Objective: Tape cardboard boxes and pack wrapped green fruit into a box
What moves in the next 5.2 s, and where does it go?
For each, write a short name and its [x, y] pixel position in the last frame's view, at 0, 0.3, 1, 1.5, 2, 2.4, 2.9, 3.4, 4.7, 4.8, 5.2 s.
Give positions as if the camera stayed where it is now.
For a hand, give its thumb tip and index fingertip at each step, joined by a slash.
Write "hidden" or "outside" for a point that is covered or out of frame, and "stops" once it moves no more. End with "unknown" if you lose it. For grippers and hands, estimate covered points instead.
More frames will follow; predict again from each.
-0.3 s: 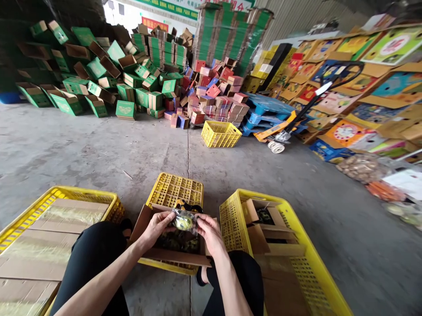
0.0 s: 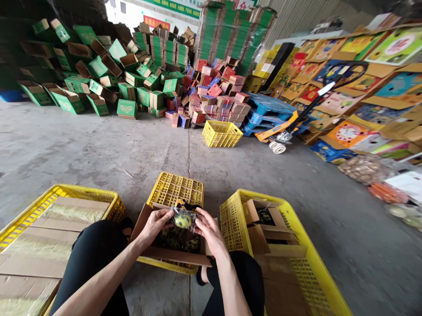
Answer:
plastic-wrapped green fruit: [184, 219] [185, 220] [185, 224] [185, 223] [187, 226] [187, 225] [188, 227] [187, 228] [184, 227] [184, 227] [183, 233]
left hand: [175, 211]/[176, 215] [174, 212]/[176, 216] [173, 210]/[178, 214] [176, 220]/[175, 217] [178, 223]/[179, 214] [176, 219]/[170, 222] [175, 214]/[181, 213] [178, 225]/[181, 220] [178, 229]/[182, 212] [179, 226]/[182, 219] [180, 225]/[182, 227]
right hand: [197, 218]/[197, 209] [196, 221]/[196, 213] [199, 221]/[198, 221] [203, 219]/[200, 219] [198, 221]/[199, 221] [200, 219]/[199, 217] [202, 220]/[203, 221] [194, 228]/[192, 215] [188, 233]/[188, 221] [188, 232]/[188, 220] [186, 236]/[185, 218]

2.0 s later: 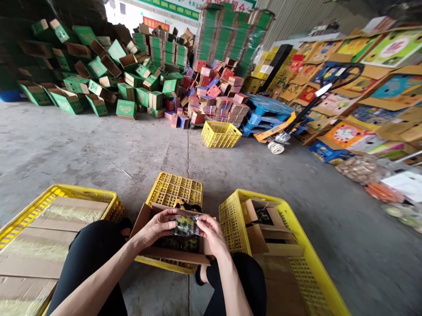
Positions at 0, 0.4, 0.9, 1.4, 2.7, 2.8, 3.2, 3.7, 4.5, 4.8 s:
left hand: [176, 223]/[177, 214] [174, 218]/[169, 222] [173, 214]/[179, 213] [176, 224]/[179, 219] [177, 228]/[181, 211] [177, 225]/[181, 219] [178, 224]/[180, 226] [178, 232]/[181, 217] [181, 235]/[184, 226] [178, 228]/[180, 218]
right hand: [197, 220]/[198, 221] [198, 219]/[197, 216] [200, 219]/[201, 221] [192, 227]/[191, 215] [186, 232]/[186, 220] [187, 231]/[186, 220] [184, 236]/[184, 217] [187, 234]/[188, 220] [188, 227]/[187, 214] [200, 222]/[197, 216]

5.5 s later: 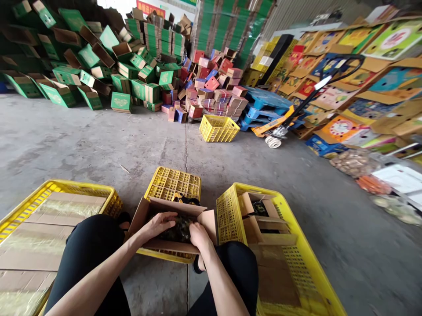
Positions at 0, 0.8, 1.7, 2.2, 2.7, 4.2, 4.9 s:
left hand: [177, 223]/[178, 214] [176, 224]/[178, 214] [175, 208]/[180, 214] [171, 203]/[178, 208] [169, 202]/[173, 206] [172, 210]/[170, 207] [176, 218]/[178, 207]
right hand: [195, 233]/[189, 228] [193, 232]/[189, 225] [193, 212]/[191, 208] [191, 210]/[191, 213] [192, 209]/[193, 212] [198, 206]/[191, 202] [187, 216]/[188, 205]

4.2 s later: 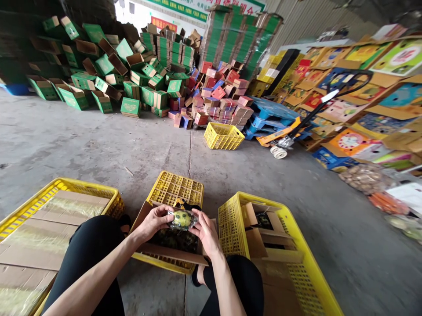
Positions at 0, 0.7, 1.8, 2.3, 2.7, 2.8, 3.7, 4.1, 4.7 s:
left hand: [174, 216]/[172, 213] [177, 225]/[179, 214] [174, 214]/[172, 216] [174, 216]/[178, 206] [174, 219]/[176, 211] [174, 219]/[175, 211] [175, 227]/[175, 215] [175, 230]/[176, 217] [176, 221]/[180, 216]
right hand: [200, 213]/[193, 209] [188, 224]/[190, 212] [195, 217]/[195, 216] [187, 226]/[188, 213] [188, 230]/[188, 209] [190, 228]/[189, 209] [192, 219]/[190, 215] [193, 220]/[191, 221] [190, 226]/[188, 214]

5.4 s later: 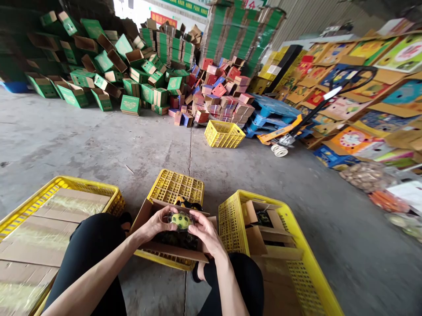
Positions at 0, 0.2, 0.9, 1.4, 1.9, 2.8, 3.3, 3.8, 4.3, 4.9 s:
left hand: [177, 227]/[177, 213] [176, 221]/[177, 210] [174, 211]/[177, 213] [175, 215]/[180, 216] [175, 214]/[177, 219] [169, 223]/[173, 218] [177, 222]/[177, 223] [178, 227]/[172, 221] [185, 240]/[181, 226] [176, 229]/[172, 230]
right hand: [191, 225]/[190, 212] [190, 225]/[190, 213] [187, 225]/[187, 213] [191, 219]/[189, 216] [191, 221]/[190, 210] [197, 233]/[187, 230] [198, 231]/[190, 228] [195, 245]/[189, 223] [200, 230]/[192, 229] [198, 232]/[194, 235]

